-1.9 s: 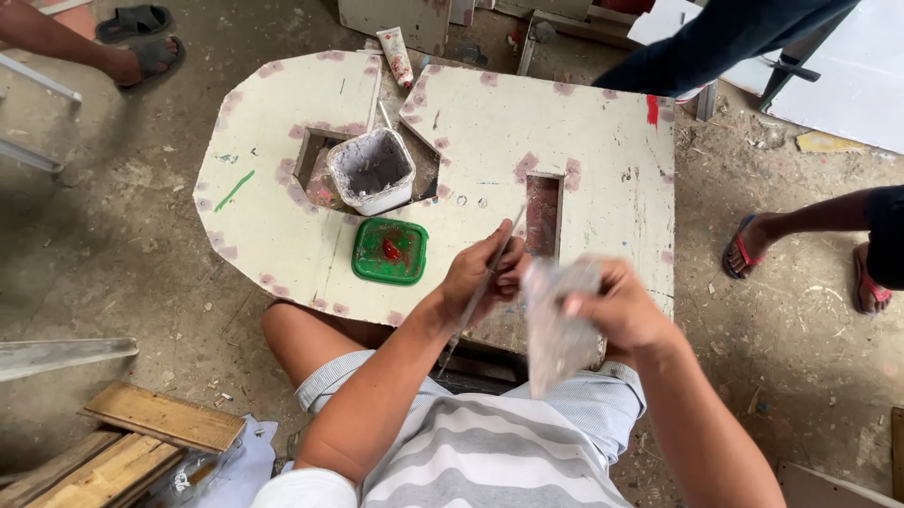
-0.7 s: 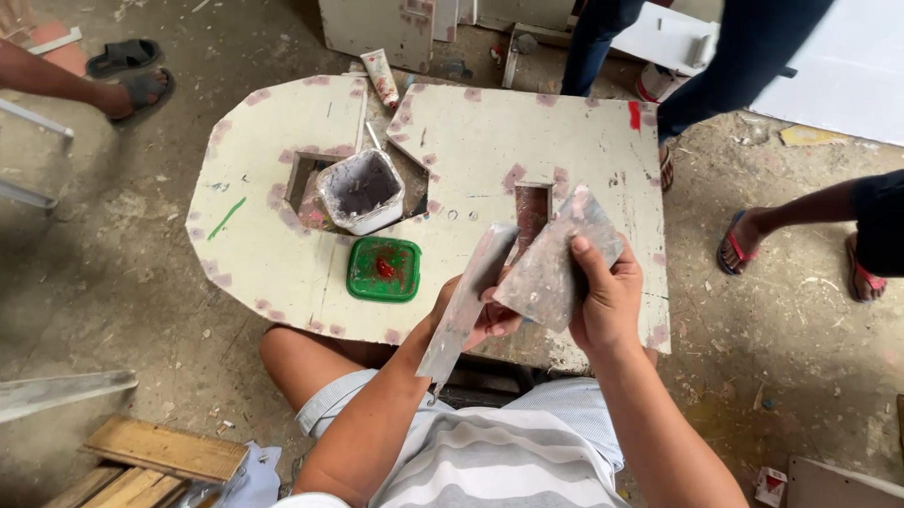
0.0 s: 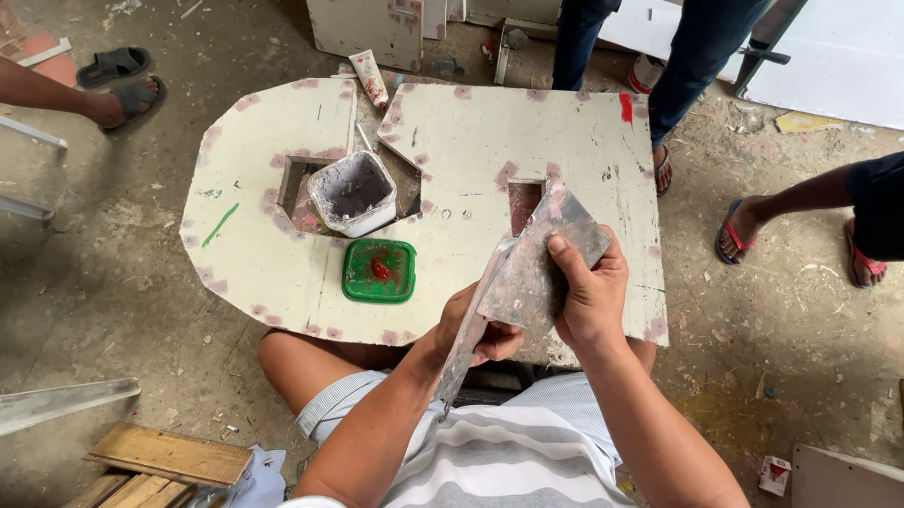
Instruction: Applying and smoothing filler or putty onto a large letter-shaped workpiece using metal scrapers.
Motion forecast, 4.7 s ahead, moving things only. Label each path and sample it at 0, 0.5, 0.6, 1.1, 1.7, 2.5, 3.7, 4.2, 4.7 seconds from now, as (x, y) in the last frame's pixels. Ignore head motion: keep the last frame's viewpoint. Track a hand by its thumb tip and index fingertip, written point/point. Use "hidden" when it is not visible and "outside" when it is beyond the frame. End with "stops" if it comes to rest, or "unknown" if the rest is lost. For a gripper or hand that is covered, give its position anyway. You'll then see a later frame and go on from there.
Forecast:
long narrow metal scraper: (473, 319) (468, 335) (467, 338) (461, 345) (467, 331) (465, 337) (489, 273) (497, 265) (514, 262)
wide putty-stained metal scraper: (541, 264) (531, 269) (530, 272) (524, 279) (542, 280) (531, 279) (603, 294) (583, 307) (561, 341)
left hand: (488, 273)/(494, 315) (495, 274)/(492, 334) (491, 273)/(490, 338) (498, 286)/(482, 340) (478, 288)/(502, 330) (477, 281)/(502, 333) (479, 256)/(482, 282) (509, 279)/(495, 284) (498, 276)/(513, 262)
right hand: (550, 232)/(574, 248) (540, 247)/(564, 254) (538, 248)/(561, 254) (528, 255)/(554, 259) (555, 247)/(577, 266) (542, 253)/(567, 264) (627, 268)/(629, 268) (598, 279)/(584, 261) (561, 305)/(562, 297)

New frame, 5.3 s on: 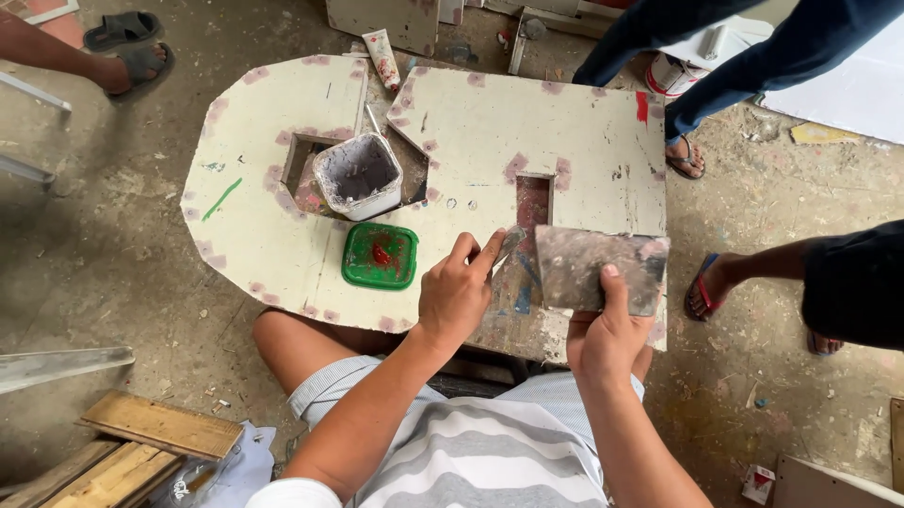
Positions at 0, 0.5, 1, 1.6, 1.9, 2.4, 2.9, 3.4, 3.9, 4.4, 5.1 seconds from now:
long narrow metal scraper: (506, 248) (484, 277) (486, 262) (500, 258) (497, 253) (460, 245) (485, 284) (483, 277) (438, 280) (458, 298) (466, 293)
wide putty-stained metal scraper: (600, 270) (627, 259) (549, 324) (591, 251) (561, 276) (546, 321) (564, 303) (540, 359) (725, 489) (653, 443) (513, 354)
left hand: (479, 275)/(500, 238) (477, 236)/(483, 277) (471, 225)/(470, 263) (475, 222)/(476, 258) (476, 217)/(478, 253) (425, 214)/(444, 241) (478, 250)/(474, 281) (478, 244)/(459, 277) (433, 251)/(421, 276) (456, 275)/(461, 291) (456, 263)/(475, 266)
right hand: (601, 271)/(623, 269) (649, 253)/(660, 249) (565, 311)/(578, 308) (619, 258)/(617, 251) (564, 276)/(551, 279) (555, 301)/(543, 312) (543, 259)/(525, 265) (497, 305)/(491, 297) (750, 446)/(768, 442) unknown

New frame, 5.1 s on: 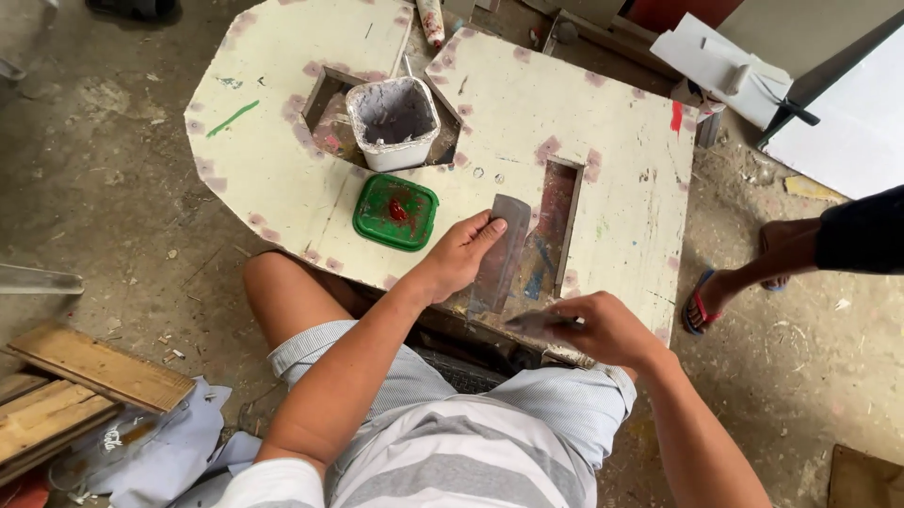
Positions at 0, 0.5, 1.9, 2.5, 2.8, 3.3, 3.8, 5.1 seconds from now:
long narrow metal scraper: (499, 255) (494, 266) (492, 268) (510, 259) (542, 302) (516, 299) (434, 277) (468, 345)
wide putty-stained metal scraper: (542, 325) (573, 301) (517, 351) (555, 309) (628, 284) (562, 352) (561, 353) (531, 320)
left hand: (495, 220)/(513, 228) (498, 233)/(510, 245) (502, 226)/(519, 235) (491, 204)/(483, 219) (540, 240)/(534, 252) (536, 262)/(529, 259) (426, 215)/(439, 244) (507, 309)/(506, 316)
right hand: (543, 327)/(532, 320) (572, 308)/(561, 304) (522, 345)/(522, 321) (581, 295)/(560, 290) (637, 249)/(613, 275) (557, 282)/(524, 300) (544, 293)/(519, 316) (535, 301)/(532, 272)

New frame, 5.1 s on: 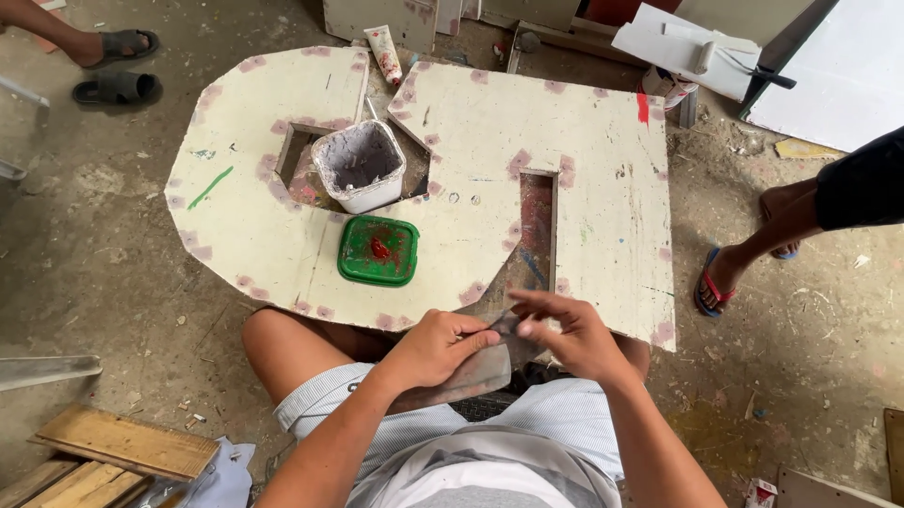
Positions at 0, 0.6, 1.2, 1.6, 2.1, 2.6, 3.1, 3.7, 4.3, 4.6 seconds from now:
long narrow metal scraper: (459, 378) (463, 367) (453, 389) (459, 354) (473, 286) (579, 264) (497, 296) (351, 267) (311, 223) (302, 206)
wide putty-stained metal scraper: (518, 343) (522, 338) (605, 304) (630, 322) (559, 405) (611, 383) (563, 416) (553, 375) (472, 278) (420, 237)
left hand: (492, 335)/(494, 342) (502, 326)/(500, 309) (495, 343)/(486, 358) (493, 294)/(487, 315) (452, 231)/(464, 253) (515, 328)/(504, 345) (474, 265)/(481, 272) (349, 263)/(325, 242) (308, 213)/(305, 193) (297, 236)/(290, 193)
right hand: (519, 323)/(512, 294) (518, 343)/(517, 353) (632, 303)/(630, 322) (679, 286)/(661, 283) (501, 355)/(504, 370) (576, 316)/(580, 351) (511, 359)/(533, 382) (510, 312)/(498, 297) (425, 222)/(423, 231) (382, 183)/(382, 192)

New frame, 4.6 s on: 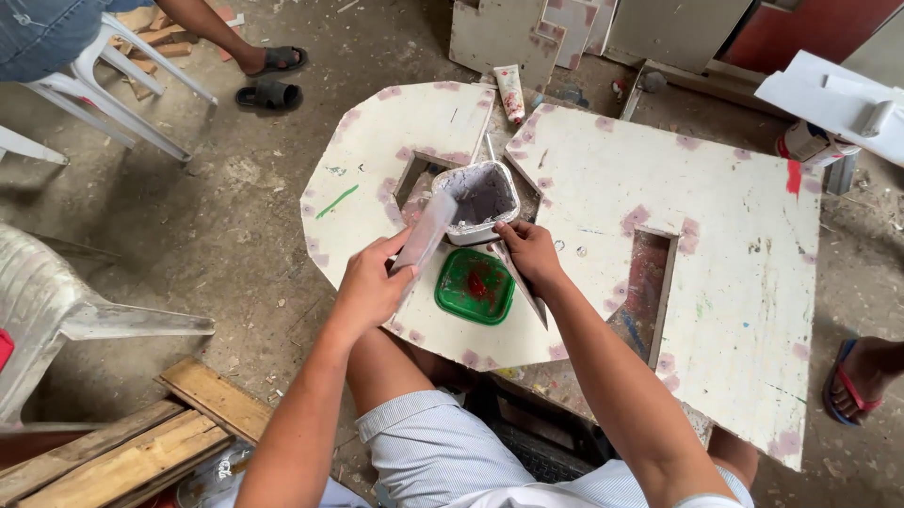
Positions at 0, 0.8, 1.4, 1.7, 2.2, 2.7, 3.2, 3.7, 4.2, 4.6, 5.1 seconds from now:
long narrow metal scraper: (422, 240) hidden hidden hidden hidden hidden hidden hidden hidden hidden (474, 211)
wide putty-stained metal scraper: (523, 282) (519, 302) (508, 301) stops
white square tub of filler: (476, 202) (496, 209) (494, 210) (498, 211) (499, 212) (497, 213) (497, 212) (499, 212) (493, 209) (496, 208) (488, 212)
left hand: (413, 267)/(414, 226) (477, 198)/(478, 208) (470, 205)/(467, 214) (471, 201)/(468, 212) (488, 198)/(489, 203) (477, 196)/(478, 202) (478, 203)/(483, 208) (475, 205)/(476, 212) (473, 196)/(470, 203) (478, 199)/(478, 202) (467, 189)/(468, 194)
right hand: (496, 224)/(493, 231) (494, 242)/(497, 253) (495, 245)/(498, 254) (493, 245)/(493, 254) (494, 246)/(495, 255) (492, 246)/(493, 255) (492, 247)/(493, 257) (493, 246)/(494, 255) (489, 245)/(490, 254) (490, 243)/(490, 251) (491, 248)/(493, 258)

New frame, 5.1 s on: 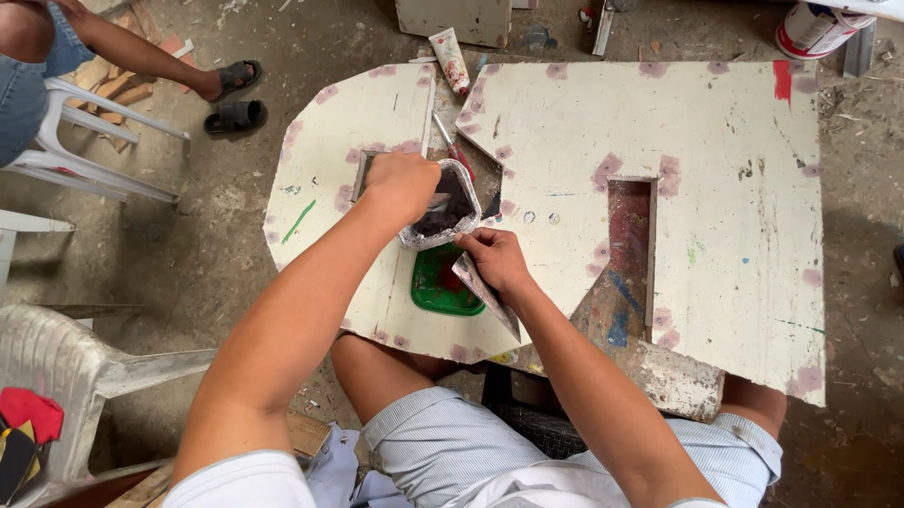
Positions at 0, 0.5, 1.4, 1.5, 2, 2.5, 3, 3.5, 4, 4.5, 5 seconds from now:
long narrow metal scraper: (425, 209) (429, 208) (429, 209) (429, 209) (428, 209) (414, 203) (387, 189) (369, 176) (474, 235) (583, 308) (572, 319)
wide putty-stained metal scraper: (486, 294) (487, 293) (482, 293) (483, 294) (488, 298) (487, 296) (480, 287) (488, 280) (644, 350) (680, 422) (684, 448)
white square tub of filler: (442, 205) (437, 208) (447, 201) (448, 201) (438, 206) (431, 209) (419, 203) (419, 203) (424, 214) stops
left hand: (412, 187)/(414, 193) (409, 184)/(412, 193) (433, 194)/(433, 200) (433, 194)/(433, 199) (426, 201)/(428, 193) (397, 204)/(407, 191) (366, 205)/(374, 187) (346, 205)/(353, 181) (457, 268)/(456, 247) (548, 325)/(570, 318) (529, 340)/(559, 332)
right hand: (455, 241)/(460, 251) (456, 240)/(461, 249) (455, 239)/(459, 247) (454, 239)/(458, 247) (456, 243)/(461, 251) (455, 243)/(459, 252) (447, 228)/(452, 238) (460, 219)/(460, 232) (622, 280)/(611, 302) (660, 331)/(721, 314) (682, 341)/(707, 342)

